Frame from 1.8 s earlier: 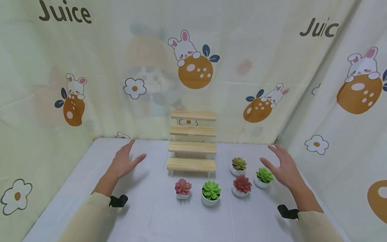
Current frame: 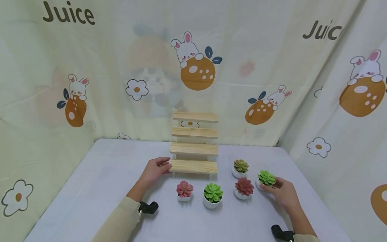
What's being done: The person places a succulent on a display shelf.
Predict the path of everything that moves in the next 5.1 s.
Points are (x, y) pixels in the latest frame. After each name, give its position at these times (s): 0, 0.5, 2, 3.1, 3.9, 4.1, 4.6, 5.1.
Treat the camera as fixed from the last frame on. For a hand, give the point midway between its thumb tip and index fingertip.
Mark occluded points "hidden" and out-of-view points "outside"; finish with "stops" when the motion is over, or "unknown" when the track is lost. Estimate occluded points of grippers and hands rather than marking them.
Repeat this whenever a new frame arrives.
small bright green succulent in white pot: (266, 180) (266, 180) (267, 165) (228, 136) (201, 119) (197, 115) (187, 109) (186, 108)
right hand: (269, 179) (269, 179) (270, 164) (231, 136) (206, 120) (201, 117) (192, 112) (191, 111)

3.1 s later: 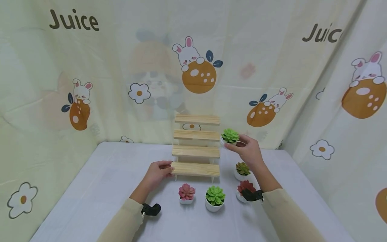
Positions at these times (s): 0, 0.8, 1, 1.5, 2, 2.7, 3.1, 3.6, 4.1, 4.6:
small bright green succulent in white pot: (230, 138) (203, 121) (199, 118) (189, 111) stops
right hand: (233, 139) (207, 123) (203, 120) (194, 114) (193, 114) (193, 115) (202, 116) (224, 131) (242, 160) (250, 179)

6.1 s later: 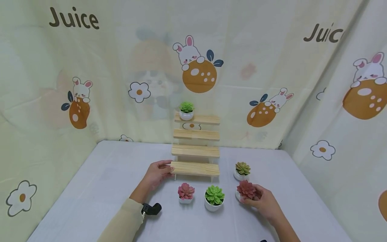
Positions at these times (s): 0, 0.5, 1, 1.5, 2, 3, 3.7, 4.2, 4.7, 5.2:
dark red succulent in round white pot: (246, 192) (245, 191) (245, 191) (241, 184) (235, 170) (225, 138) (214, 117) (212, 112) stops
right hand: (247, 190) (247, 190) (247, 189) (243, 182) (238, 169) (229, 138) (219, 118) (217, 113) stops

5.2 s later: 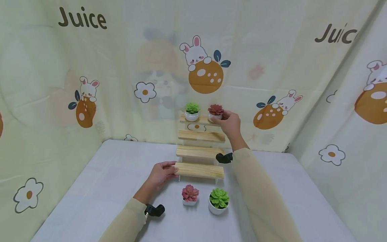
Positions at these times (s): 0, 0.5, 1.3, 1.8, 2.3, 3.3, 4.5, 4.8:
right hand: (221, 115) (226, 117) (241, 137) (248, 151) (252, 165) (252, 172) stops

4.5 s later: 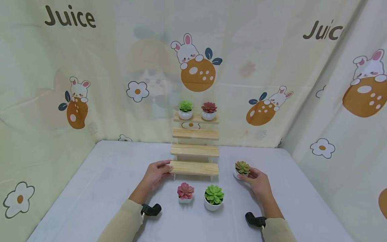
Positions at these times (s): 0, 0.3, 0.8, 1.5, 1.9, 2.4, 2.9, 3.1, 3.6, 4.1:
olive green succulent in white pot: (241, 170) (241, 170) (241, 169) (237, 163) (229, 151) (218, 141) (208, 135) (203, 133) (193, 131) (188, 129)
right hand: (246, 169) (246, 169) (246, 169) (241, 162) (233, 151) (223, 142) (213, 136) (209, 134) (200, 131) (194, 129)

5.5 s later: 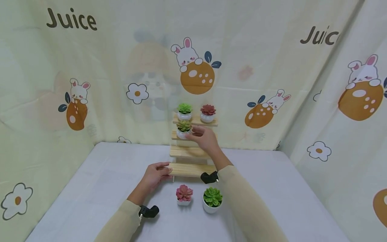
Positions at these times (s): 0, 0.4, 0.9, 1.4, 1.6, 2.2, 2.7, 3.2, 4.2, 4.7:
large bright green succulent in white pot: (212, 200) (212, 200) (212, 200) (212, 200) (212, 200) (212, 200) (213, 200) (213, 200) (209, 185) (210, 173)
right hand: (195, 131) (201, 136) (213, 146) (218, 171) (219, 178) (218, 193) (217, 197) (217, 198) (214, 184) (216, 171)

